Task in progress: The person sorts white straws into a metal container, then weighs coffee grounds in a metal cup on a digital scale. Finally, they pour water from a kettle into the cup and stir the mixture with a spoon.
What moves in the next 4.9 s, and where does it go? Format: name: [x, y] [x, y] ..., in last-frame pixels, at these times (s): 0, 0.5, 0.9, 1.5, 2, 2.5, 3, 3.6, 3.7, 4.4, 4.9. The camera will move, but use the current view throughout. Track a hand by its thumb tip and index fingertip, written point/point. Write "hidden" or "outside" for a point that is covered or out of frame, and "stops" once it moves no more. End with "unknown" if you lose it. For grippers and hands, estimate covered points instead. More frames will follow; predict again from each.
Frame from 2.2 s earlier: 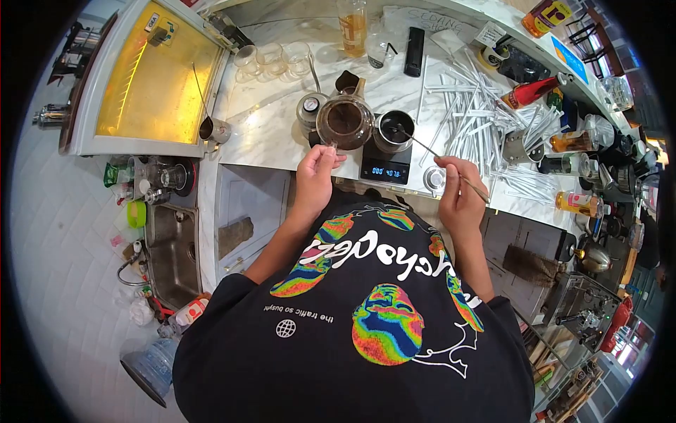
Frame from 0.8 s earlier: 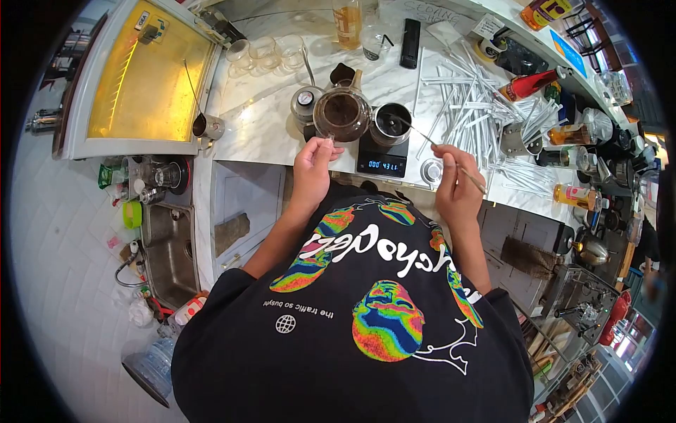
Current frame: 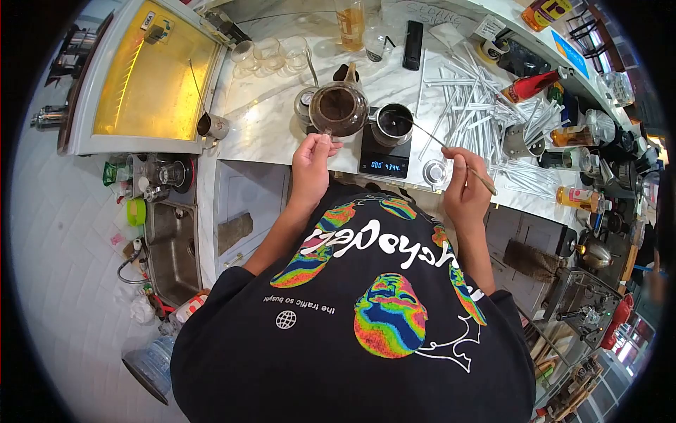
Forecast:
glass teapot of coffee grounds: [339, 109] [339, 110] [339, 108] [340, 106] [339, 108] [336, 117] [334, 122] [325, 124] [324, 122] [334, 119] [352, 115]
long metal bar spoon: [445, 147] [438, 149] [443, 144] [440, 145] [443, 149] [438, 148] [445, 154] [445, 148] [439, 152] [463, 148] [476, 136]
left hand: [324, 136]/[334, 142] [324, 137]/[332, 144] [324, 135]/[333, 143] [325, 133]/[334, 140] [325, 134]/[335, 142] [323, 144]/[333, 151] [320, 150]/[329, 156] [311, 151]/[322, 156] [311, 149]/[322, 155] [320, 144]/[330, 152] [336, 141]/[343, 149]
right hand: [453, 155]/[447, 151] [448, 158]/[443, 154] [453, 154]/[445, 151] [450, 156]/[443, 153] [454, 159]/[448, 156] [450, 160]/[443, 157] [454, 164]/[447, 160] [455, 159]/[447, 155] [451, 161]/[444, 158] [495, 168]/[481, 160] [533, 172]/[515, 160]

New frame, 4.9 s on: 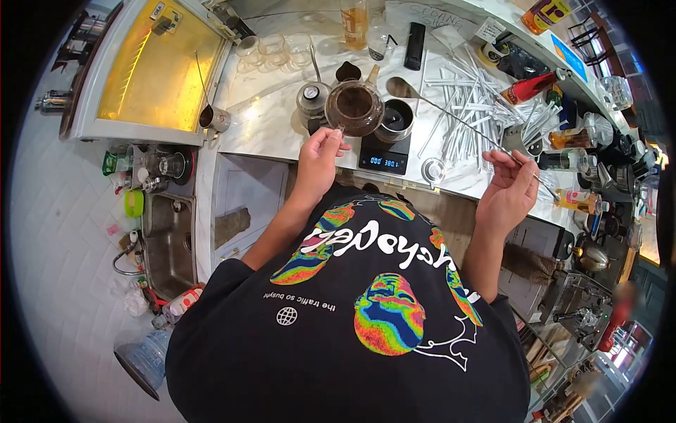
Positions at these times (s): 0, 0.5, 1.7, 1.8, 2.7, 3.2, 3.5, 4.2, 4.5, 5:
glass teapot of coffee grounds: [354, 108] [336, 105] [264, 111] [265, 108] [266, 101] stops
long metal bar spoon: [474, 130] [404, 115] [271, 113] [271, 112] [275, 110] [277, 117] stops
steel gooseneck kettle: [312, 99] [312, 99] [312, 99] [312, 99] [312, 99] [312, 99] [312, 99] [311, 108] [312, 118] [318, 137]
left hand: [337, 132]/[344, 141] [313, 129]/[322, 140] [252, 120]/[256, 130] [254, 118]/[257, 128] [253, 113]/[257, 121] [252, 116]/[255, 120] [245, 125]/[248, 125] [242, 144]/[243, 142] [241, 145]/[243, 143] [256, 152]/[258, 150]
right hand: [530, 164]/[513, 153] [431, 120]/[415, 114] [280, 120]/[282, 119] [279, 123]/[282, 120] [279, 121]/[284, 117] [282, 131]/[291, 125] [310, 149]/[324, 139] [317, 123]/[317, 134] [324, 134]/[323, 144] [345, 164]/[341, 179]

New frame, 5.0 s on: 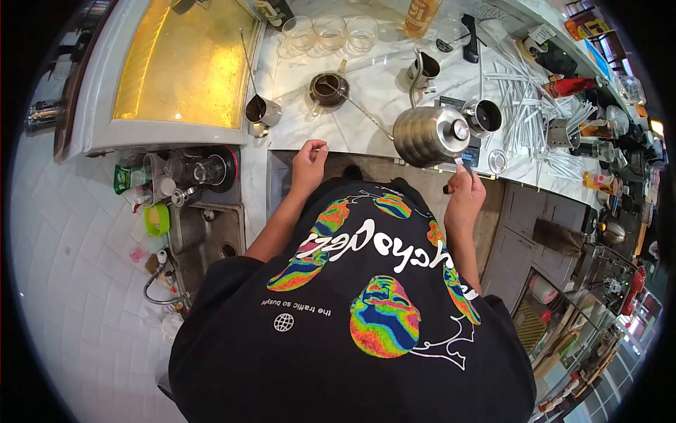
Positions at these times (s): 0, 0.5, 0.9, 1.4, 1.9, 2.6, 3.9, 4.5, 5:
steel gooseneck kettle: [430, 136] [513, 203] [541, 205] [540, 200] [543, 199] [556, 196] [556, 196] [547, 197] [553, 197]
left hand: [326, 148]/[325, 145] [376, 163]/[372, 151] [393, 152]/[386, 135] [394, 152]/[385, 134] unknown
right hand: [459, 166]/[456, 181] [528, 228]/[523, 244] [553, 222]/[550, 241] [551, 209]/[548, 227] [556, 206]/[553, 226] [571, 203]/[565, 216] [570, 203]/[565, 220] [559, 201]/[555, 215] [566, 202]/[561, 219]

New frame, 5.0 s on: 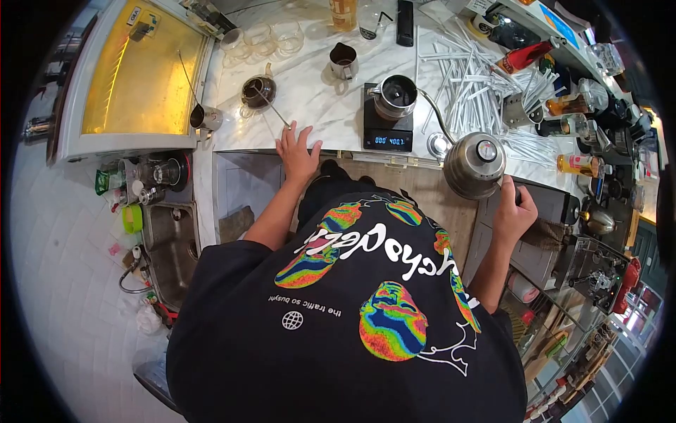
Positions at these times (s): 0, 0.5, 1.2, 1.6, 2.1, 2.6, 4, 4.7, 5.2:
right hand: [507, 176]/[504, 197] [497, 170]/[497, 192] [504, 179]/[502, 197] [498, 169]/[494, 188] [501, 177]/[499, 195] [501, 171]/[496, 188] [500, 173]/[497, 191] stops

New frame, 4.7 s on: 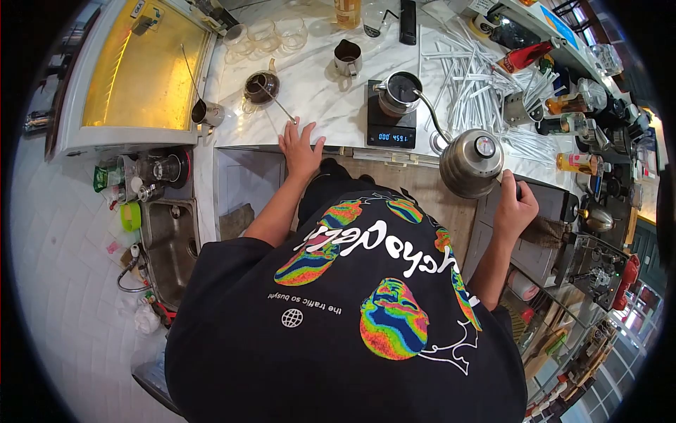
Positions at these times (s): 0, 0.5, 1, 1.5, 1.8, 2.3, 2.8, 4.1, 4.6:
glass teapot of coffee grounds: [261, 88] [261, 88] [261, 88] [261, 88] [261, 88] [261, 88] [261, 89] [231, 89] [253, 75]
long metal bar spoon: [277, 103] [277, 103] [277, 103] [277, 103] [277, 103] [277, 103] [277, 103] [252, 93] [296, 89]
steel gooseneck kettle: [472, 163] [468, 159] [436, 160] [362, 132] [340, 119] [335, 110] [329, 108] stops
right hand: [508, 171]/[504, 190] [508, 170]/[502, 189] [481, 180]/[476, 201] [387, 138]/[383, 159] [353, 121]/[349, 141] [339, 116]/[336, 137] [324, 121]/[340, 121] [253, 98]/[251, 94] [324, 107]/[320, 95]

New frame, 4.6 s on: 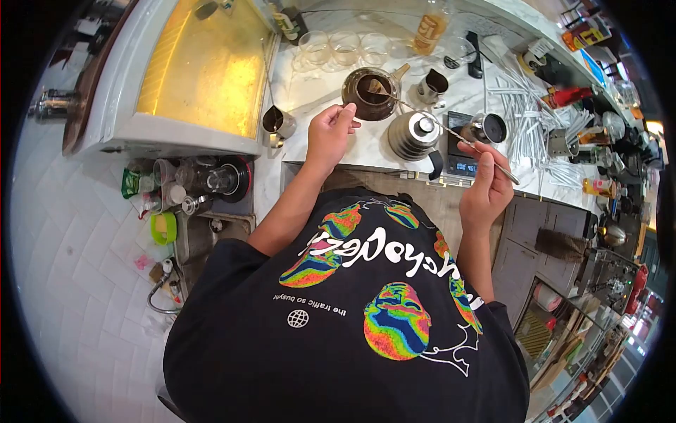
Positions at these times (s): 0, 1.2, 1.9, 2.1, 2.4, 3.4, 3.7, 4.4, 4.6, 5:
glass teapot of coffee grounds: [371, 94] [462, 122] [465, 132] [461, 131] [435, 123] [368, 123] [369, 125] [370, 126] [379, 128] [379, 128]
long metal bar spoon: [441, 126] [538, 169] [537, 170] [533, 173] [530, 169] [516, 167] [516, 170] [522, 172] [526, 175] [531, 175]
left hand: [353, 106]/[356, 119] [442, 127]/[440, 143] [445, 140]/[444, 155] [440, 139]/[441, 155] [411, 134]/[413, 151] [361, 133]/[366, 149] [363, 135]/[365, 151] [365, 139]/[357, 144] [370, 143]/[350, 139] [445, 145]/[439, 134]
right hand: [485, 156]/[477, 142] [564, 198]/[558, 188] [554, 195]/[551, 186] [547, 195]/[544, 186] [543, 194]/[540, 185] [529, 197]/[527, 183] [526, 199]/[525, 185] [532, 200]/[531, 188] [536, 201]/[536, 191] [542, 199]/[542, 190]

